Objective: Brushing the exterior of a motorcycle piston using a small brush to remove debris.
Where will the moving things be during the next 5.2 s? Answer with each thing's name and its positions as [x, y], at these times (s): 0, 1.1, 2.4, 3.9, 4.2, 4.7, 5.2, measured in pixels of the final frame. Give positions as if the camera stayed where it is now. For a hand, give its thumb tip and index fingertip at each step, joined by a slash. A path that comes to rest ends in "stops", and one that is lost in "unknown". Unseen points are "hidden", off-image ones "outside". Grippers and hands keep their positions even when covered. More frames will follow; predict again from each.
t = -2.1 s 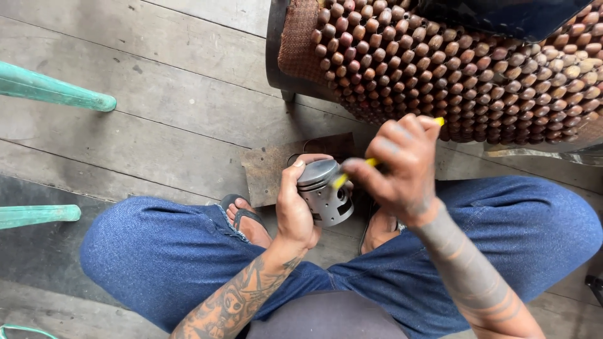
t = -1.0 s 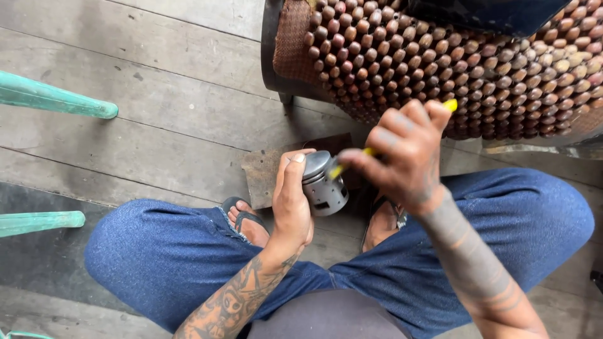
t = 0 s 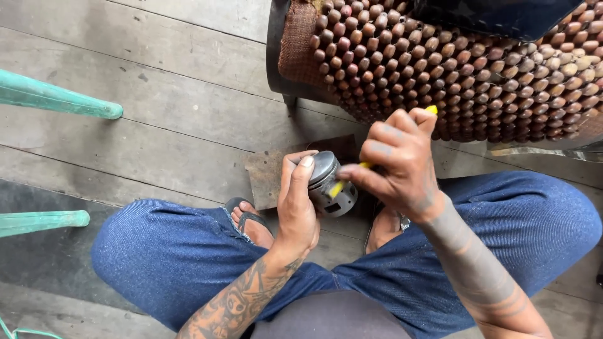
small yellow brush: [373, 160] [379, 147] [380, 145] [375, 159] [385, 144] [377, 153] [377, 153]
right hand: [335, 175]/[366, 169] [335, 151]/[376, 153] [347, 148]/[381, 155] [335, 173]/[371, 169] [348, 151]/[383, 152] [333, 161]/[371, 157] [335, 166]/[372, 161]

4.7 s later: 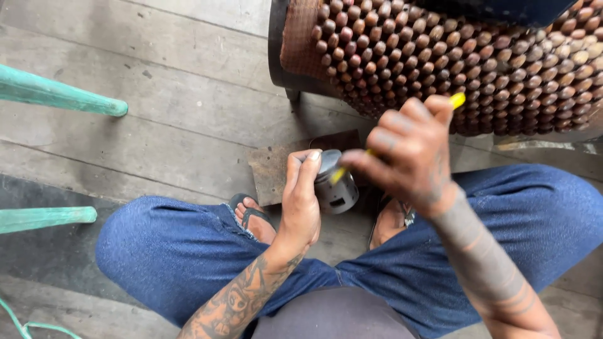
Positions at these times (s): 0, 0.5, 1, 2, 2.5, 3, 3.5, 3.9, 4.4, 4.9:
gray metal piston: [335, 182] [337, 181] [337, 183] [332, 181] [327, 181] [329, 179] [327, 178] [327, 176] stops
small yellow brush: [381, 149] [380, 149] [390, 141] [386, 143] [378, 161] [385, 147] [385, 144] [390, 145] [384, 153] [374, 163]
left hand: [309, 160]/[324, 158] [310, 159]/[327, 154] [310, 158]/[328, 155] [305, 160]/[323, 154] [301, 162]/[318, 151] [303, 158]/[316, 150] [299, 157]/[313, 152] [297, 160]/[309, 147] stops
right hand: [336, 157]/[375, 153] [337, 163]/[375, 158] [350, 146]/[387, 149] [343, 162]/[380, 163] [341, 178]/[374, 172] [343, 162]/[382, 157] [344, 153]/[381, 151] [351, 153]/[385, 154] [342, 160]/[381, 159] [333, 180]/[373, 175]

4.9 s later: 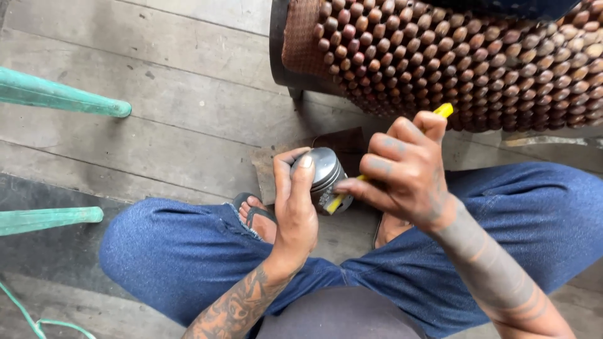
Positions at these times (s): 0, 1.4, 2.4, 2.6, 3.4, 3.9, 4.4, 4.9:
gray metal piston: [325, 179] [329, 183] [331, 200] [328, 201] [323, 198] [325, 203] [325, 209] [325, 203]
small yellow brush: [373, 169] [376, 171] [456, 98] [464, 97] [446, 115] [418, 139] [406, 155] [392, 152]
left hand: [302, 166]/[311, 152] [303, 168]/[315, 157] [301, 178]/[318, 160] [297, 178]/[318, 165] [288, 172]/[316, 160] [297, 174]/[321, 164] [303, 179]/[332, 177] [301, 171]/[331, 168]
right hand: [332, 187]/[373, 181] [332, 191]/[377, 182] [416, 82]/[449, 115] [428, 80]/[456, 112] [414, 106]/[438, 128] [383, 138]/[413, 152] [371, 162]/[402, 165] [357, 159]/[389, 161]

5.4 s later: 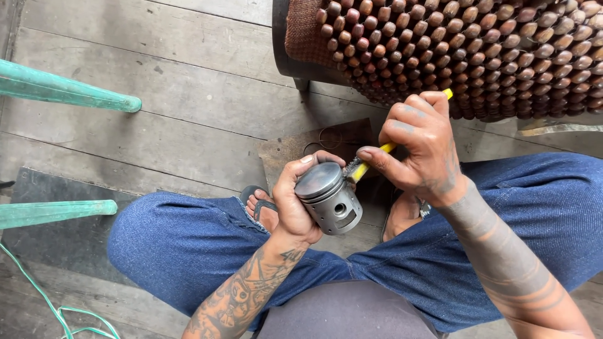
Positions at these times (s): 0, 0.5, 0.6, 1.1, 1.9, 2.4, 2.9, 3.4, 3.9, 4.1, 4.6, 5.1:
small yellow brush: [391, 144] [386, 143] [367, 170] [386, 149] [375, 168] [385, 145] [388, 139] [376, 155] [372, 164] [374, 162] [374, 159] [381, 152]
left hand: [303, 158]/[338, 161] [301, 161]/[327, 157] [301, 165]/[328, 160] [300, 167]/[328, 161] [300, 168]/[328, 160] [298, 165]/[326, 158] [298, 164]/[325, 157] [297, 164]/[325, 159] [300, 164]/[331, 159] [300, 163]/[327, 157] [301, 161]/[331, 156] [306, 161]/[338, 160]
right hand: [357, 153]/[389, 154] [347, 153]/[379, 154] [333, 187]/[367, 184] [347, 162]/[378, 161] [340, 182]/[374, 180] [346, 160]/[377, 159] [348, 150]/[380, 153] [338, 170]/[374, 167] [333, 186]/[367, 180] [334, 183]/[369, 177] [333, 184]/[371, 177] [341, 170]/[375, 165]

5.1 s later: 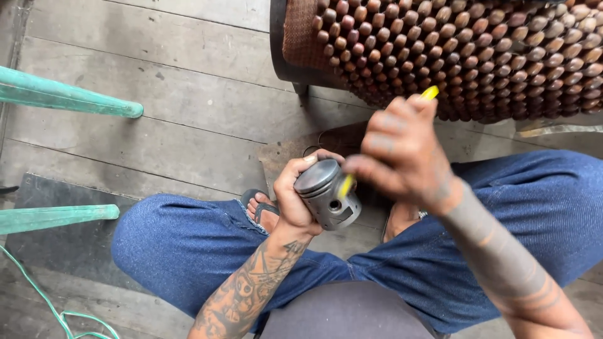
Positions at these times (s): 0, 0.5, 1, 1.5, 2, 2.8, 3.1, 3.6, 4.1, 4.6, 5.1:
gray metal piston: [327, 194] [325, 189] [326, 188] [328, 182] stops
small yellow brush: [378, 150] [383, 140] [372, 150] [363, 157] [373, 138] [363, 154] [373, 138] [379, 134] [368, 149] [364, 155] [374, 137]
left hand: [304, 160]/[336, 159] [299, 154]/[327, 153] [298, 159]/[322, 155] [300, 159]/[323, 157] [298, 159]/[319, 157] [299, 158]/[321, 155] [298, 158]/[318, 156] stops
right hand: [339, 167]/[372, 162] [347, 152]/[375, 152] [331, 167]/[367, 162] [322, 174]/[358, 171] [333, 154]/[362, 151] [322, 171]/[360, 168] [333, 154]/[364, 152] [339, 144]/[370, 147] [322, 164]/[358, 161] [322, 171]/[359, 168] [333, 151]/[362, 150]

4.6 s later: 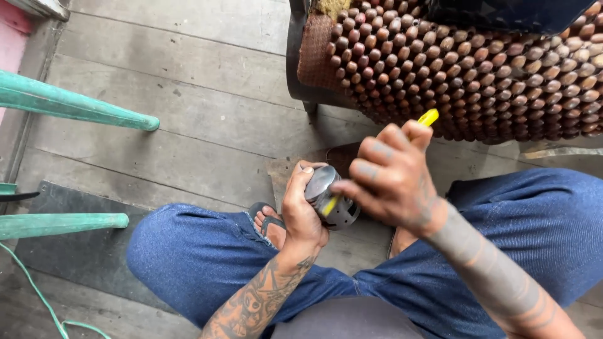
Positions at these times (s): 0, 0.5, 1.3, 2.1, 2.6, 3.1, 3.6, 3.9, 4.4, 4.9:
gray metal piston: [331, 196] [332, 195] [333, 198] [333, 199] [334, 199] [334, 199] [336, 199] [337, 200] [330, 215] [324, 203]
small yellow brush: [369, 170] [380, 154] [375, 165] [384, 146] [379, 151] [374, 166] [375, 164] [409, 129] [416, 124] [402, 132]
right hand: [329, 185]/[365, 183] [340, 166]/[368, 166] [333, 182]/[367, 178] [347, 155]/[374, 159] [342, 164]/[368, 165] [333, 182]/[367, 181] [333, 181]/[367, 179] [365, 135]/[395, 140] [418, 106]/[439, 137] [401, 116]/[422, 139]

